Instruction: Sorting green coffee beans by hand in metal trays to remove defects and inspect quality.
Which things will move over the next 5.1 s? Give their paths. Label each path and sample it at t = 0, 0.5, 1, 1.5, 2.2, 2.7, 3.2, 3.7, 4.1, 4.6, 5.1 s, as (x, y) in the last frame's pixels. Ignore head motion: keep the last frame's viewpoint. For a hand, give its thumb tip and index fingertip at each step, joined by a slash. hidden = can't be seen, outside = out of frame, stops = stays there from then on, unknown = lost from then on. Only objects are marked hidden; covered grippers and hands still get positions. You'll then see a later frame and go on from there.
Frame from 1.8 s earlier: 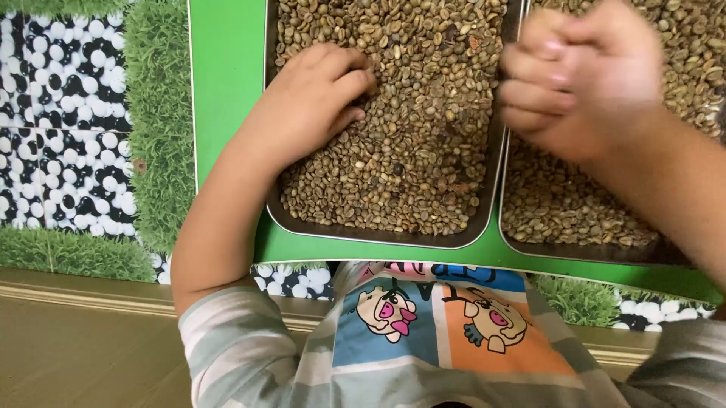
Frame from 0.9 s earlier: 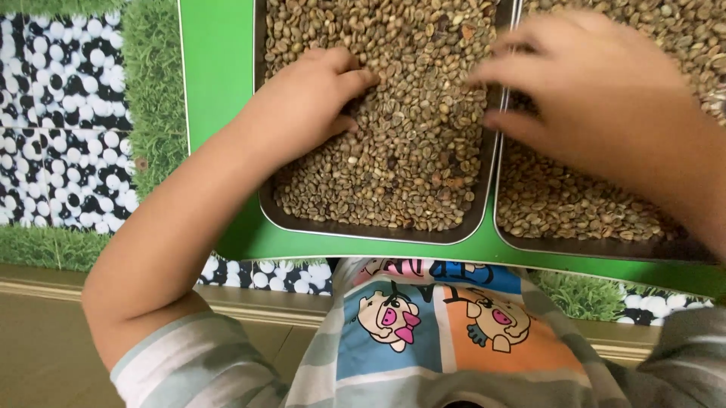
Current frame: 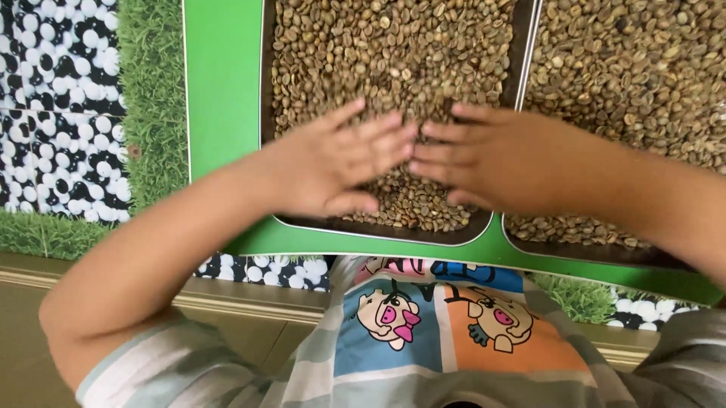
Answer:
small handful of green coffee beans: hidden hidden hidden (488, 106) hidden hidden hidden hidden (463, 71) hidden hidden
left hand: (382, 203)/(409, 143) (405, 122)/(427, 46) (402, 61)/(390, 5) (396, 101)/(409, 56) (388, 106)/(401, 68) (393, 96)/(398, 63) (385, 94)/(381, 81) (387, 93)/(381, 80) (389, 88)/(382, 75) (376, 84)/(367, 71) (377, 62)/(355, 6)
right hand: (450, 210)/(416, 165) (454, 97)/(449, 87) (449, 147)/(436, 132) (496, 86)/(483, 86) (412, 131)/(409, 121) (444, 54)/(467, 103) (423, 111)/(426, 109) (414, 138)/(413, 138) (457, 50)/(459, 71) (417, 94)/(417, 80) (431, 72)/(432, 82)

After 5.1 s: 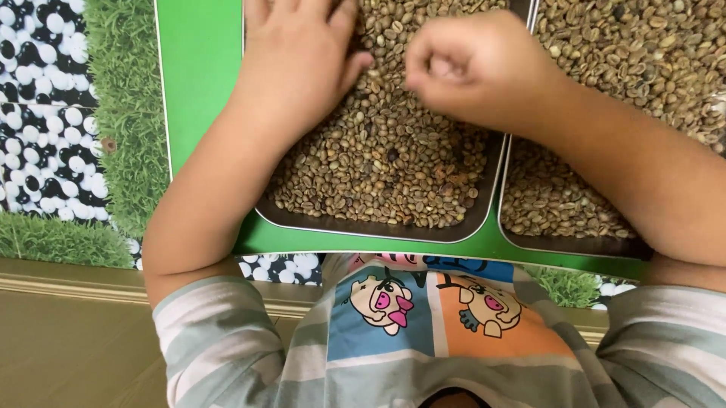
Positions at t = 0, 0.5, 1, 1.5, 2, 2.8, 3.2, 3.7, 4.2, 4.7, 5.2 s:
left hand: (371, 57)/outside (392, 205)/(426, 83) (423, 145)/(443, 53) (406, 141)/(396, 12) (391, 154)/(385, 24) (372, 171)/(380, 29) (374, 164)/(389, 28) (377, 163)/(388, 29) (378, 156)/(390, 30) (369, 159)/(391, 30) (371, 156)/(391, 35)
right hand: (425, 68)/(427, 77) outside (426, 107)/(432, 127) (430, 173)/(430, 159) (417, 179)/(422, 166) (415, 170)/(422, 178) (426, 165)/(427, 161) (454, 75)/(463, 112) (444, 133)/(442, 151) (449, 151)/(446, 143) (455, 101)/(440, 118)

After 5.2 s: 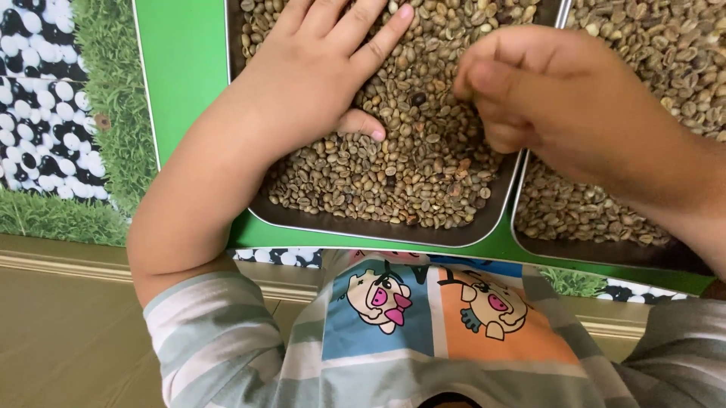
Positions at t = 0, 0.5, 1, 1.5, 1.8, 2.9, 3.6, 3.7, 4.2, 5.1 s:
left hand: (380, 141)/(406, 3) (380, 143)/(403, 4) (376, 77)/(414, 23) (440, 201)/(483, 120) (449, 156)/(492, 79) (421, 92)/(426, 77) (473, 78)/(482, 59) (501, 89)/(529, 44) outside (474, 96)/(497, 74)
right hand: (477, 81)/(459, 101) (541, 34)/(515, 92) (702, 83)/(696, 14) (573, 108)/(584, 49) (565, 89)/(568, 38) (457, 101)/(454, 87) (487, 33)/(448, 62) outside/(477, 70) (431, 92)/(443, 88) (486, 12)/(453, 52)

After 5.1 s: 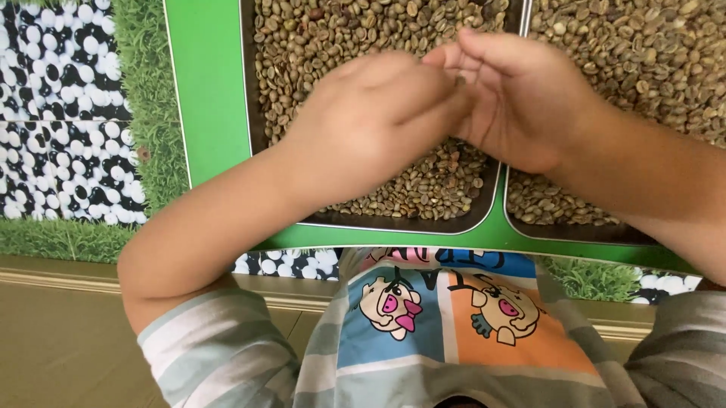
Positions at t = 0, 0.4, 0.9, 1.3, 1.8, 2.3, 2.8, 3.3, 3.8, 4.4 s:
left hand: (450, 111)/(467, 90) (485, 97)/(498, 68) (466, 72)/(500, 30) (387, 51)/(388, 22) (390, 113)/(387, 105) (515, 148)/(539, 128) (441, 85)/(458, 29) (357, 124)/(359, 90) (398, 96)/(402, 67) (439, 171)/(462, 147)
right hand: (461, 34)/(433, 72) (466, 36)/(458, 71) (471, 36)/(443, 55) (442, 112)/(449, 114) (460, 100)/(464, 89) (484, 85)/(468, 104) (554, 14)/(580, 65) (489, 92)/(505, 84) (444, 160)/(427, 140) (458, 99)/(420, 132)

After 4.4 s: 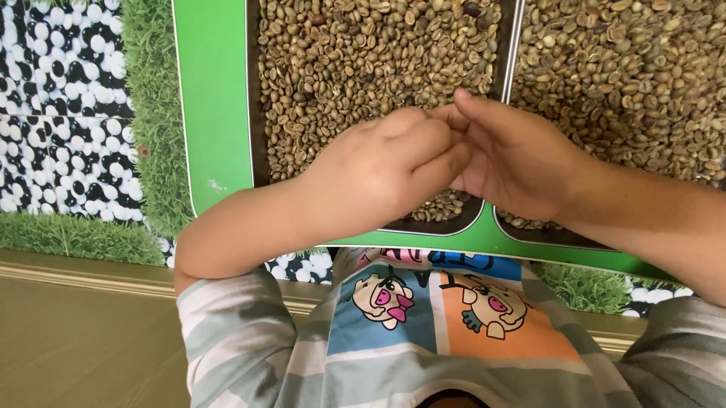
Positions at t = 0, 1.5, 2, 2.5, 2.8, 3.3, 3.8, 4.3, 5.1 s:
left hand: (443, 168)/(466, 145) (358, 94)/(359, 89) (435, 119)/(437, 101) (377, 79)/(389, 32) (364, 75)/(361, 55) (426, 118)/(434, 100) (383, 84)/(392, 26) (357, 82)/(355, 78) (430, 87)/(446, 11)
right hand: (463, 100)/(425, 131) (501, 129)/(511, 105) (490, 56)/(427, 97) (594, 5)/(539, 62) (604, 39)/(605, 45) (467, 75)/(415, 114) outside/(530, 51) outside/(623, 8) (504, 91)/(495, 116)

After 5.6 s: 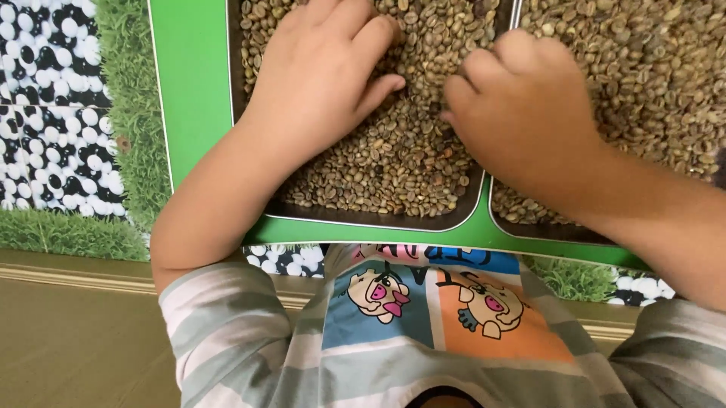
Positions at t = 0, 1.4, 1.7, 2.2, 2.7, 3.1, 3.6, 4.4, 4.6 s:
left hand: (394, 75)/(387, 32) (436, 129)/(451, 105) (436, 135)/(451, 110) (404, 118)/(408, 105) (431, 155)/(430, 150) (428, 149)/(446, 130) (415, 142)/(456, 115) (442, 194)/(455, 186) (431, 187)/(449, 177)
right hand: (454, 112)/(465, 92) (459, 140)/(441, 143) (454, 137)/(437, 136) (587, 108)/(614, 113) (457, 174)/(427, 146) (444, 138)/(430, 159) (447, 135)/(440, 147) (455, 215)/(426, 205) (446, 205)/(432, 204)

